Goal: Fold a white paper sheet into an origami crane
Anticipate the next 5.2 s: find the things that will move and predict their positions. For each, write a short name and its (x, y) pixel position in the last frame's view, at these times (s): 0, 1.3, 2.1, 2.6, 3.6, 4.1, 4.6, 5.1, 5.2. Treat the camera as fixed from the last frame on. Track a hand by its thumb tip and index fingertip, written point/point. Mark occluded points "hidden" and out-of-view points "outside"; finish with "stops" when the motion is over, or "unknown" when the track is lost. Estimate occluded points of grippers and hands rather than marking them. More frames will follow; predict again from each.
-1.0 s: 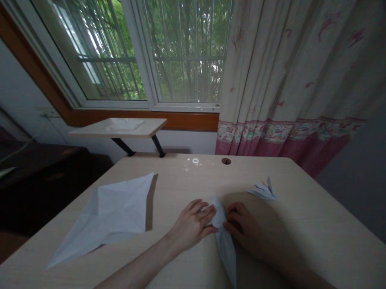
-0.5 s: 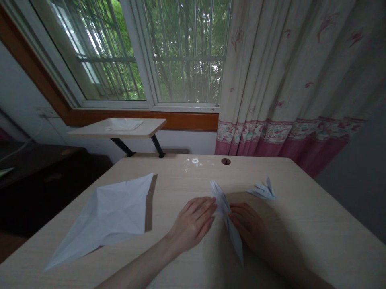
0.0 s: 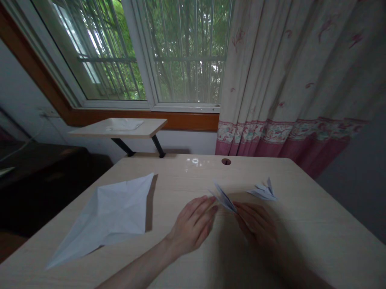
white origami crane: (226, 201) (224, 224) (221, 235) (221, 235) (219, 216) stops
left hand: (206, 222)/(217, 209) (207, 217)/(214, 212) (209, 226)/(218, 221) (210, 236)/(217, 222) (217, 230)/(216, 230) (215, 229)/(216, 221) (214, 224)/(217, 212) (217, 228)/(219, 213) (217, 228)/(219, 212)
right hand: (240, 217)/(232, 207) (230, 224)/(219, 221) (231, 230)/(220, 230) (232, 228)/(225, 229) (229, 231)/(225, 233) (229, 233)/(221, 224) (232, 229)/(224, 205) (231, 226)/(220, 211) (230, 226)/(219, 210)

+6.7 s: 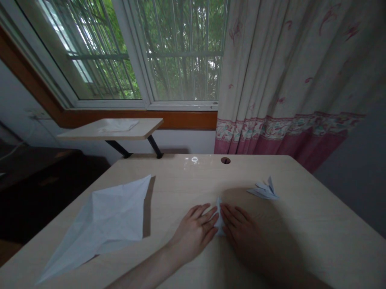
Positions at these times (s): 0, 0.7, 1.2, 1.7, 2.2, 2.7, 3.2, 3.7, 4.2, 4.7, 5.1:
white origami crane: (220, 219) (220, 218) (221, 217) (219, 210) (217, 215) (219, 218) (219, 217) (219, 215) (221, 217) (221, 213) (222, 211)
left hand: (216, 229)/(221, 217) (218, 232)/(219, 216) (219, 231)/(220, 215) (214, 219)/(212, 205) (215, 225)/(218, 226) (218, 229)/(218, 231) (219, 231)/(219, 232) (218, 227)/(218, 229) (219, 230)/(218, 230) (222, 228)/(219, 227) (218, 222)/(217, 215)
right hand: (233, 230)/(219, 217) (232, 222)/(225, 214) (228, 221)/(230, 230) (228, 220)/(229, 226) (230, 220)/(225, 225) (229, 220)/(217, 211) (233, 223)/(221, 216) (230, 227)/(220, 224) (226, 237)/(219, 228) (227, 229)/(222, 226) (229, 227)/(224, 222)

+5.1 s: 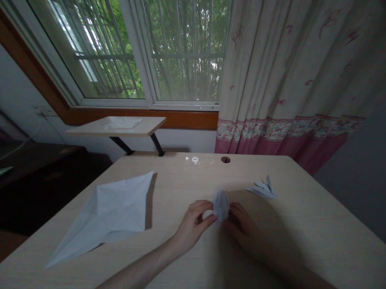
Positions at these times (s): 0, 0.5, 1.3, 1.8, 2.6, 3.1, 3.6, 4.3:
white origami crane: (221, 207) (221, 209) (221, 214) (220, 222) (219, 224) (218, 221) (221, 217) (217, 202)
left hand: (216, 217)/(216, 211) (214, 214)/(212, 209) (213, 217)/(218, 220) (214, 226)/(218, 224) (216, 221)/(214, 227) (210, 224)/(208, 226) (213, 212)/(207, 223) (204, 198)/(203, 207)
right hand: (227, 222)/(222, 217) (227, 218)/(223, 220) (226, 227)/(222, 220) (229, 230)/(219, 226) (222, 223)/(221, 230) (228, 221)/(225, 225) (233, 213)/(229, 216) (240, 198)/(233, 198)

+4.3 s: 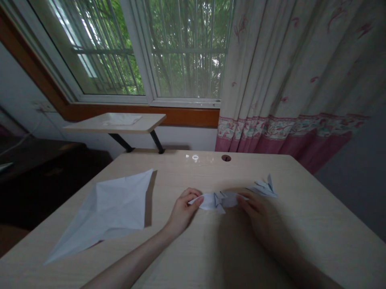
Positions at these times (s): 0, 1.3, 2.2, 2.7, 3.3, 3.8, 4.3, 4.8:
white origami crane: (217, 201) (216, 212) (218, 213) (219, 213) (219, 214) (219, 214) stops
left hand: (204, 197)/(202, 205) (205, 201)/(206, 201) (204, 201)/(208, 204) (216, 225)/(215, 214) (206, 208)/(210, 210) (209, 209)/(211, 213) (210, 213)/(209, 193) (209, 212)/(213, 207)
right hand: (240, 197)/(233, 197) (229, 210)/(226, 212) (228, 212)/(227, 216) (230, 208)/(228, 214) (230, 209)/(226, 215) (228, 213)/(227, 216) (230, 215)/(228, 220) (229, 216)/(226, 222)

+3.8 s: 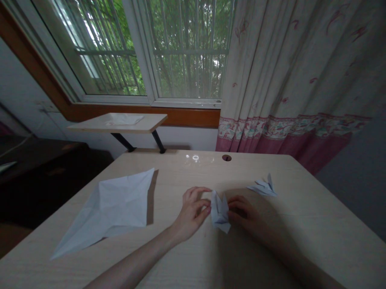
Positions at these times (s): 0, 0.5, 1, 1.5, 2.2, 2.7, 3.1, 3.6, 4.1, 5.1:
white origami crane: (220, 213) (221, 215) (220, 215) (219, 216) (222, 215) (221, 218) (219, 221) (220, 219) (225, 221) (286, 203)
left hand: (210, 207)/(212, 211) (211, 212)/(210, 191) (210, 211)/(214, 205) (208, 212)/(210, 211) (216, 215)/(212, 211) (215, 213)/(215, 214) (213, 215)/(214, 219) (215, 217)/(214, 217) (221, 218)/(220, 213) (250, 186)/(246, 182)
right hand: (228, 212)/(227, 214) (230, 213)/(229, 218) (230, 215)/(226, 220) (229, 217)/(226, 221) (232, 214)/(227, 217) (230, 216)/(225, 220) (228, 221)/(225, 225) (228, 220)/(225, 225) unknown

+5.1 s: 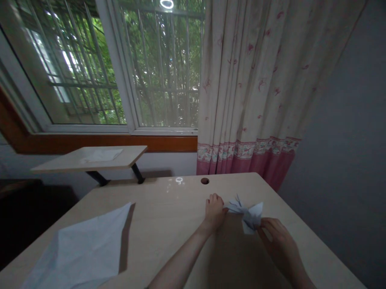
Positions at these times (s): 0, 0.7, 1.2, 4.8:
white origami crane: (252, 219) (254, 220) (256, 218) (260, 210)
small white origami crane: (235, 207) (237, 207) (240, 202) (249, 204)
left hand: (226, 208)/(223, 204) (229, 209)/(226, 206) (232, 203)/(232, 203) (237, 192)/(235, 190)
right hand: (259, 228)/(257, 227) (260, 228)/(258, 228) (260, 228)/(259, 227) (262, 217)/(264, 226)

